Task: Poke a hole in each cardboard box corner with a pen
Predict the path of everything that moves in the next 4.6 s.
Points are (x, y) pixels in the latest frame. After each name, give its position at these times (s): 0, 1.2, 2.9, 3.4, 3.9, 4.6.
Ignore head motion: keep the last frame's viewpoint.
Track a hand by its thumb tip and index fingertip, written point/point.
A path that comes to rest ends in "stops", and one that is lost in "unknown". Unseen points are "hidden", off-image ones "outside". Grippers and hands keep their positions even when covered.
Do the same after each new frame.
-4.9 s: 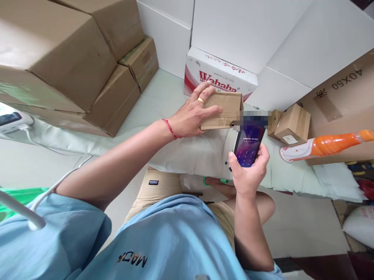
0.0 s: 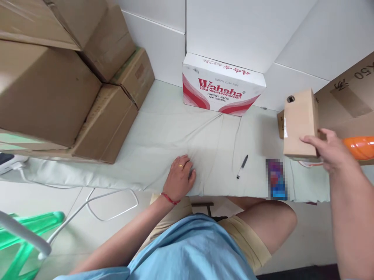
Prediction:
long taped cardboard box with white label: hidden (228, 168) (210, 175) (188, 180) (208, 171) (238, 184)
left hand: (192, 170)/(194, 168) (209, 169)/(205, 160) (192, 160)/(213, 169) (193, 171)/(211, 175) unknown

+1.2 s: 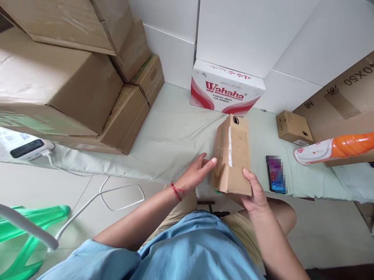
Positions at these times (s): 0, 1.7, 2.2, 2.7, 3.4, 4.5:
long taped cardboard box with white label: (233, 156) (216, 161) (198, 161) (215, 155) (241, 168) (245, 157)
left hand: (215, 157)/(210, 153) (200, 150)/(219, 159) (201, 159)/(217, 165) unknown
right hand: (242, 167)/(235, 161) (241, 202)/(238, 179) (209, 209)/(214, 179) (238, 198)/(241, 170) (256, 174)/(234, 169) (256, 169)/(240, 164)

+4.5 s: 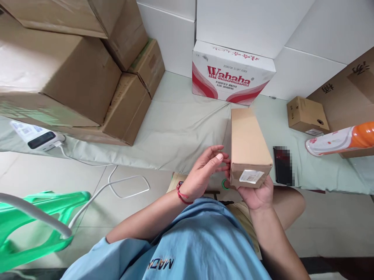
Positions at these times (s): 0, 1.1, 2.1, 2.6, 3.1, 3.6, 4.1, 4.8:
long taped cardboard box with white label: (250, 148) (239, 155) (244, 174) (244, 174) (243, 173) (240, 171) stops
black and clear pen: hidden hidden hidden (289, 138) (263, 127) stops
left hand: (225, 153)/(225, 148) (208, 143)/(207, 142) (254, 199)/(252, 180) (251, 231)/(250, 174) (260, 222)/(250, 174) (262, 221)/(250, 175) (262, 220)/(251, 174) (263, 220)/(258, 174)
right hand: (261, 161)/(244, 155) (247, 184)/(273, 160) (255, 153)/(252, 151) (283, 138)/(289, 141) (244, 127)/(245, 127) (248, 131)/(248, 137) (246, 131)/(246, 137) (247, 129)/(246, 134)

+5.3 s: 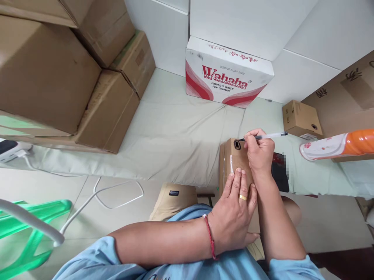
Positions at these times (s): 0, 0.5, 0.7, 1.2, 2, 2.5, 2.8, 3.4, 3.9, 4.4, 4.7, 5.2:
black smartphone: (280, 172) (280, 172) (280, 172) (280, 172) (280, 172) (280, 172) (280, 171) (279, 171) (274, 168) (248, 155) (250, 157) (288, 168)
long taped cardboard box with white label: (237, 180) (237, 181) (238, 181) (237, 181) (237, 181) (238, 180) (238, 180) (235, 172) stops
black and clear pen: (263, 137) (263, 136) (265, 138) (264, 139) (275, 139) (256, 159) stops
left hand: (261, 235)/(254, 186) (260, 235)/(255, 186) (260, 235)/(255, 186) (260, 235)/(255, 185) (260, 234)/(255, 186) (259, 235)/(254, 185) (258, 235)/(253, 186) (252, 221)/(252, 192) (219, 203)/(218, 208) (210, 202)/(199, 212) (207, 200)/(206, 196) (211, 193)/(192, 212)
right hand: (247, 137)/(245, 140) (248, 137)/(247, 142) (249, 138)/(248, 144) (249, 141)/(249, 148) (258, 133)/(257, 137) (260, 158)/(263, 163) (272, 173)/(292, 173) (268, 171)/(285, 174) (258, 169)/(276, 163) (234, 160)/(256, 152) (237, 162)/(259, 154) (274, 169)/(292, 170)

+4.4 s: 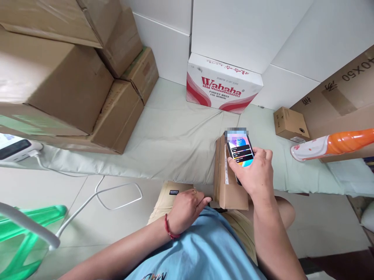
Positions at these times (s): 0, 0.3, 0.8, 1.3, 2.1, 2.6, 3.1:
black smartphone: (241, 152) (243, 153) (278, 166) (273, 172) stops
long taped cardboard box with white label: (230, 173) (230, 173) (230, 173) (230, 173) (224, 159) (172, 117) (155, 102)
left hand: (209, 197)/(199, 208) (206, 197)/(205, 193) (209, 187)/(192, 207) (202, 184)/(205, 181) (200, 182)/(208, 200) (175, 169)/(183, 179) (180, 175)/(182, 178)
right hand: (230, 158)/(249, 151) (232, 159)/(252, 152) (267, 168)/(283, 169) (263, 164)/(284, 157) (235, 162)/(230, 162) (176, 111)/(177, 117) (153, 107)/(162, 95)

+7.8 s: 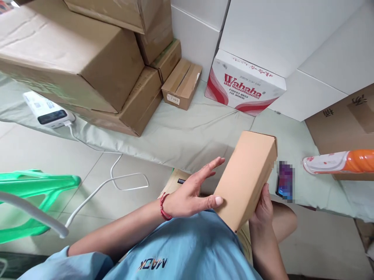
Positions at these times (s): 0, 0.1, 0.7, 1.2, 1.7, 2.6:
flat printed cardboard box: (245, 179) (245, 180) (226, 170) (233, 196) (242, 168) (217, 159)
black and clear pen: (259, 162) (259, 162) (259, 162) (259, 162) (266, 159) (277, 154)
left hand: (223, 204)/(225, 158) (223, 198)/(224, 161) (204, 169)/(211, 167) (205, 160)/(218, 176) (218, 174)/(216, 166) (209, 176)/(211, 176)
right hand: (264, 183)/(252, 174) (264, 181)/(251, 173) (259, 194)/(249, 178) (255, 197)/(265, 173) (255, 177)/(245, 174) (263, 149)/(269, 155)

